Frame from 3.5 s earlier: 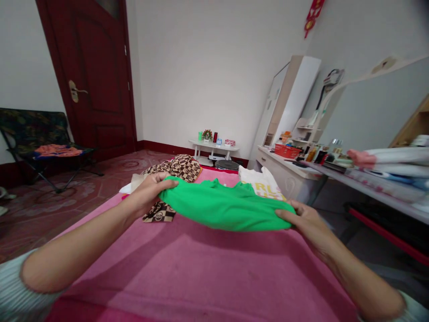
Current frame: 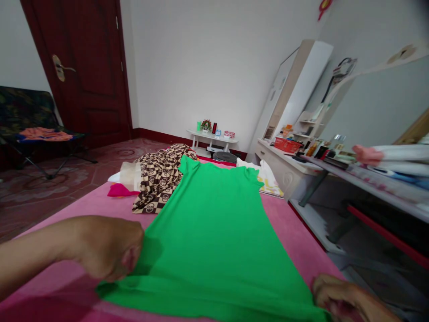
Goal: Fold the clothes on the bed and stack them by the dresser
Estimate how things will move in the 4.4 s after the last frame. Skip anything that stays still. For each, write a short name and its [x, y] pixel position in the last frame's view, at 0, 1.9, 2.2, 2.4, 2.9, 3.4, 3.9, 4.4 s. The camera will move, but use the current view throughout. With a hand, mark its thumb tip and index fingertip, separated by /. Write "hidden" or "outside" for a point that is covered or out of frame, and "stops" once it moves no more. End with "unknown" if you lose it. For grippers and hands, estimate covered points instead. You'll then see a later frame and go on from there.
green T-shirt: hidden [226, 214] [227, 211] [227, 208] [221, 207] [210, 202] [210, 202] [211, 206]

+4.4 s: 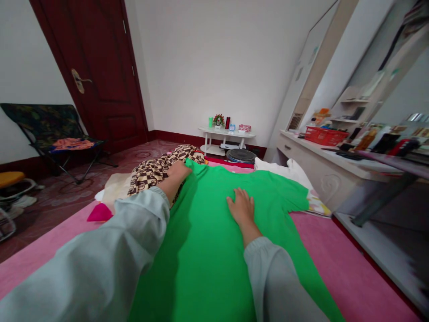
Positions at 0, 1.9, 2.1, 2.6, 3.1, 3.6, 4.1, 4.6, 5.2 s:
green T-shirt: [218, 240] [229, 250] [231, 251] [238, 244] [237, 236] [235, 229] [239, 233] [239, 233] [257, 249]
right hand: [230, 197]/[235, 190] [234, 173]/[235, 175] [239, 171]/[238, 172] [242, 177]/[247, 171] unknown

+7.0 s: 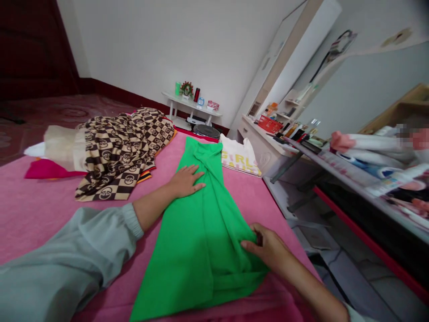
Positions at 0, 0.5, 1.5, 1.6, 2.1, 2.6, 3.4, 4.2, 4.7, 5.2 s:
green T-shirt: [200, 224] [196, 215] [201, 184] [201, 183] [199, 182] [199, 182] [199, 187] [196, 222] [198, 219] [200, 209]
left hand: [204, 186]/[203, 173] [201, 179]/[202, 171] [196, 180]/[206, 176] [196, 180]/[206, 177] [196, 180]/[207, 177] [195, 180]/[207, 177] [196, 180]/[206, 177] [183, 185]/[195, 182] [162, 235]/[176, 237] [161, 234]/[167, 236]
right hand: [243, 238]/[249, 238] [207, 282]/[193, 253] [206, 149]/[206, 141] [204, 148]/[204, 143] [196, 142]/[196, 136] unknown

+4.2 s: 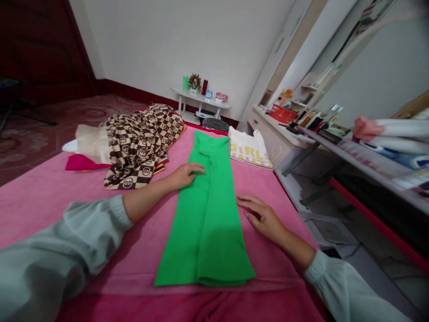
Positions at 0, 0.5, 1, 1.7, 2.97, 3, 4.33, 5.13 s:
green T-shirt: [208, 210] [209, 207] [210, 197] [208, 173] [210, 174] [209, 174] [206, 180] [181, 118]
left hand: [194, 176]/[205, 174] [177, 219]/[190, 222] [177, 216]/[183, 219] [194, 156]/[191, 152] [191, 184]/[193, 177] [191, 184]/[193, 177] [183, 193]/[177, 194] [180, 144]/[182, 137]
right hand: [247, 212]/[237, 202] [235, 229]/[220, 223] [246, 217]/[236, 224] [225, 163]/[225, 159] [226, 160]/[227, 151] [226, 160]/[227, 151] [191, 153]/[199, 157] [210, 119]/[210, 121]

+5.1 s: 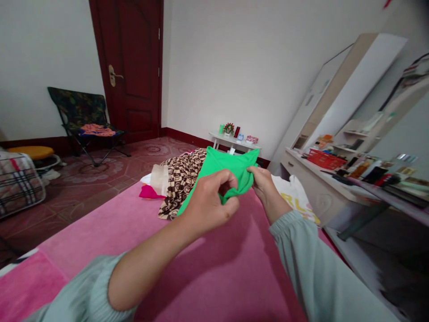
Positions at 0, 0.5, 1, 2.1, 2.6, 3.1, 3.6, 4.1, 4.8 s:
green T-shirt: [227, 170] [247, 234] [242, 234] [297, 198] [293, 196] [289, 195] stops
brown and beige checkered garment: [180, 179] [180, 179] [180, 179] [180, 179] [180, 179] [180, 179] [180, 179] [180, 179] [189, 175]
left hand: [231, 196]/[234, 192] [231, 233]/[231, 230] [221, 227]/[214, 226] [237, 210]/[236, 204] [237, 209]/[236, 203] [237, 209]/[236, 203] [237, 209]/[236, 203] [236, 210]/[236, 204] [180, 174]/[176, 172]
right hand: [247, 169]/[247, 170] [268, 222]/[270, 217] [261, 229]/[266, 211] [300, 189]/[300, 176] unknown

